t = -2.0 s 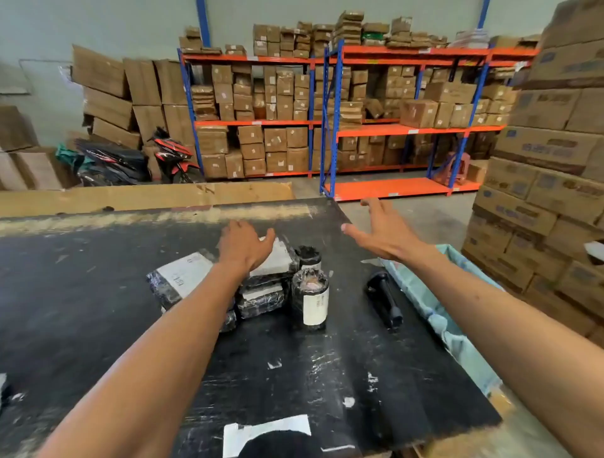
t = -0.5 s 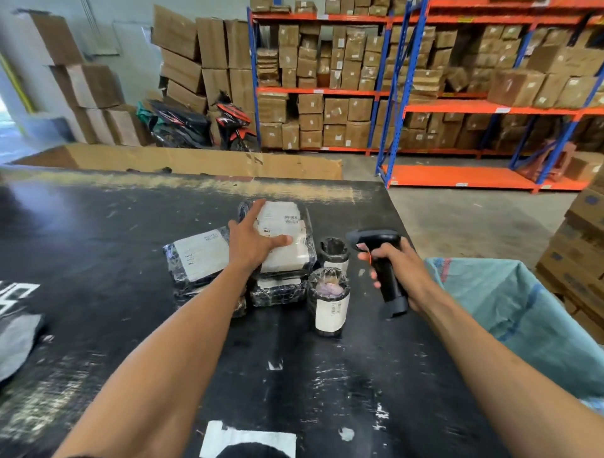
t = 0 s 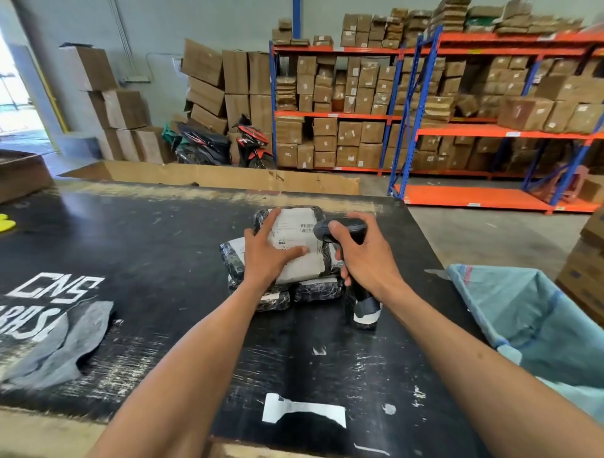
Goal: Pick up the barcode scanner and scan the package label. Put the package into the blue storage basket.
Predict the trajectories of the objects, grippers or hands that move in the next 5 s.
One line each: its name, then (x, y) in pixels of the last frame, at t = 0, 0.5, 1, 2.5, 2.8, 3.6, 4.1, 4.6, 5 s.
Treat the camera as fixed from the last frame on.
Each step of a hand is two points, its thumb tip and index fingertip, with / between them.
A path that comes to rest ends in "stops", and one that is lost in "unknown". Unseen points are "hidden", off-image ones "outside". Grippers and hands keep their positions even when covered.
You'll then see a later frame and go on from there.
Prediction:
black handheld barcode scanner: (349, 250) (328, 261) (326, 264) (325, 362) stops
black-wrapped package with white label: (294, 244) (271, 256) (265, 259) (322, 263) (408, 253) (532, 296) (480, 330) (457, 344) (459, 344)
left hand: (309, 247)/(280, 209) (289, 257)/(261, 215) (286, 261)/(258, 218) (336, 266)/(309, 221) (418, 262)/(391, 215) (486, 275)/(463, 261) (470, 285)/(458, 270) stops
right hand: (331, 221)/(344, 213) (308, 227)/(327, 220) (306, 231)/(327, 224) (384, 257)/(389, 246) (426, 242)/(439, 222) (526, 296)/(537, 282) (471, 331)/(478, 320) (453, 346)/(461, 336) (445, 353)/(450, 342)

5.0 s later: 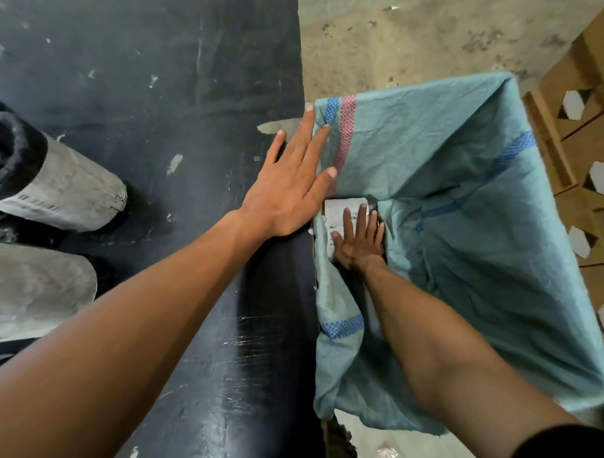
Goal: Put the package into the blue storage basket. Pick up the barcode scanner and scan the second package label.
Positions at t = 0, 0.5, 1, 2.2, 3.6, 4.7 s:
black handheld barcode scanner: (6, 409) (6, 409) (6, 409) (6, 409) outside outside
black-wrapped package with white label: (349, 227) (353, 247) (353, 247) hidden hidden hidden
black-wrapped package with white label: outside outside outside outside (19, 232) outside
left hand: (329, 167)/(321, 125) (328, 169)/(320, 127) (271, 197)/(258, 152) outside outside outside
right hand: (335, 234)/(350, 211) (361, 233)/(379, 212) (351, 241)/(386, 212) outside outside outside

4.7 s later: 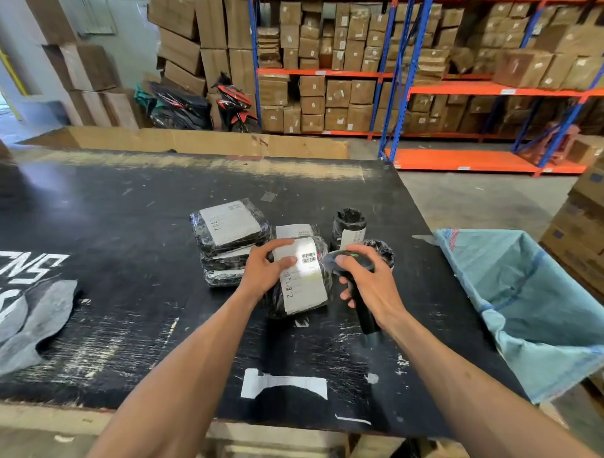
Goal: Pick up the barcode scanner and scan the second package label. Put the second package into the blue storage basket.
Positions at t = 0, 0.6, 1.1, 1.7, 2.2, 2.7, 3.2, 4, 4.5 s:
black handheld barcode scanner: (357, 288) (339, 281) (342, 280) (342, 285) (341, 327) (341, 344) (334, 329) stops
black-wrapped package with white label: (298, 275) (281, 278) (285, 277) (279, 270) (270, 261) (280, 261) (307, 233) (522, 226) (500, 296)
left hand: (297, 259)/(295, 243) (280, 261)/(278, 247) (283, 260)/(281, 246) (274, 254)/(270, 239) (267, 244)/(260, 229) (274, 245)/(266, 231) (296, 217)/(290, 202) (479, 195)/(467, 193) (464, 252)/(444, 236)
right hand: (337, 257)/(343, 248) (312, 252)/(316, 244) (319, 252)/(323, 241) (315, 255)/(320, 245) (305, 300)/(318, 284) (306, 311)/(324, 300) (342, 244)/(356, 214) (520, 231)/(533, 215) (494, 301)/(498, 290)

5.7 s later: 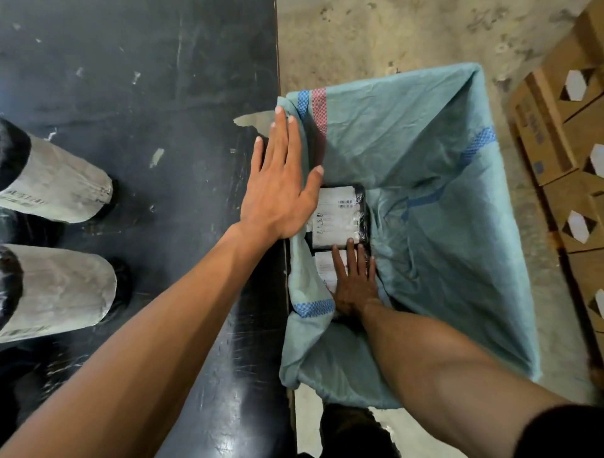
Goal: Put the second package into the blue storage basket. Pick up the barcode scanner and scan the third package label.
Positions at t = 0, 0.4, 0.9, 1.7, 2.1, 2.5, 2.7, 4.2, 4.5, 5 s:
black handheld barcode scanner: (19, 382) (19, 382) (19, 382) (19, 382) (19, 382) (19, 382) (19, 382) outside outside outside
black-wrapped package with white label: (338, 276) (337, 280) (340, 296) stops
black-wrapped package with white label: outside outside outside outside outside outside outside (6, 333) outside outside
left hand: (317, 167)/(290, 117) (317, 169)/(290, 120) (308, 165)/(286, 123) (148, 171)/(129, 118) outside outside outside outside outside outside
right hand: (317, 279)/(339, 244) (316, 282)/(337, 246) (342, 247)/(363, 223) (265, 214)/(336, 165) outside outside outside/(2, 327) outside outside outside

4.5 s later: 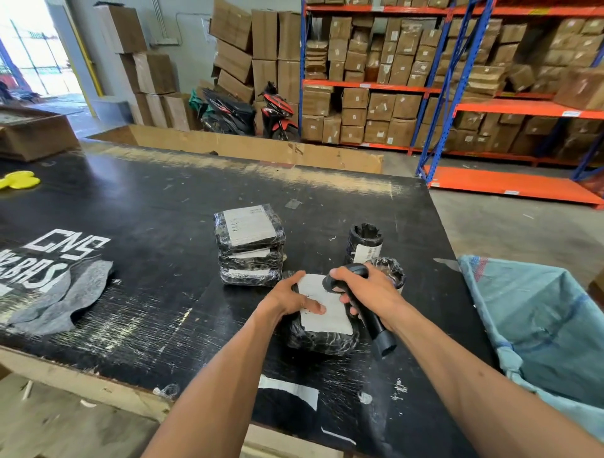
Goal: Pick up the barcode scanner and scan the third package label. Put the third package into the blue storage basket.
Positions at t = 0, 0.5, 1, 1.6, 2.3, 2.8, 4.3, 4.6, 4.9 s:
black handheld barcode scanner: (364, 304) (373, 297) (374, 296) (368, 298) (342, 330) (337, 348) (337, 333) stops
black-wrapped package with white label: (324, 312) (315, 294) (305, 296) (298, 292) (263, 272) (274, 259) (540, 304) (497, 328) (470, 331)
left hand: (322, 312)/(305, 279) (317, 284)/(303, 260) (307, 285)/(293, 261) (302, 281)/(287, 257) (260, 255)/(249, 238) (264, 243)/(254, 229) (503, 275)/(481, 257) (491, 279)/(471, 258) (486, 280)/(468, 258)
right hand: (330, 270)/(340, 273) (344, 257)/(352, 262) (341, 255)/(351, 260) (335, 257)/(344, 258) (319, 296)/(337, 287) (310, 299)/(341, 290) (540, 305)/(555, 281) (502, 327)/(508, 308) (471, 328)/(479, 314)

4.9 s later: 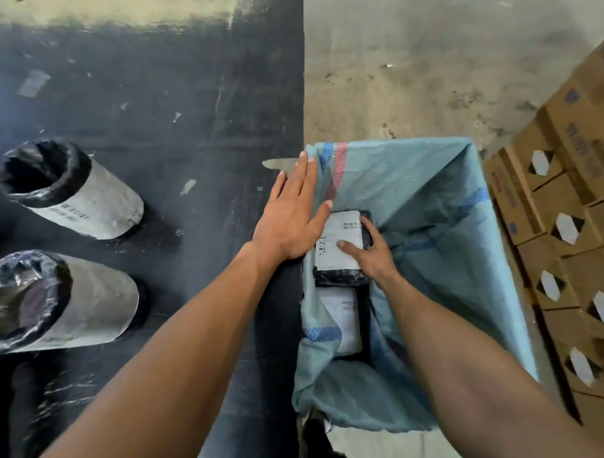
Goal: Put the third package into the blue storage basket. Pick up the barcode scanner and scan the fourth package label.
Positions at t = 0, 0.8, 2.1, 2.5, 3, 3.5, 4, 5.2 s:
black handheld barcode scanner: (17, 397) (17, 397) (17, 397) (17, 397) (17, 397) (17, 397) (22, 398) outside
black-wrapped package with white label: (341, 246) (341, 247) (342, 279) (342, 279) hidden hidden hidden hidden
left hand: (327, 201)/(309, 157) (324, 202)/(309, 160) (316, 241)/(302, 211) (176, 194)/(140, 181) outside outside outside outside
right hand: (336, 248)/(356, 220) (326, 251)/(339, 228) (383, 265)/(409, 245) (276, 238)/(329, 207) outside outside/(11, 307) outside outside

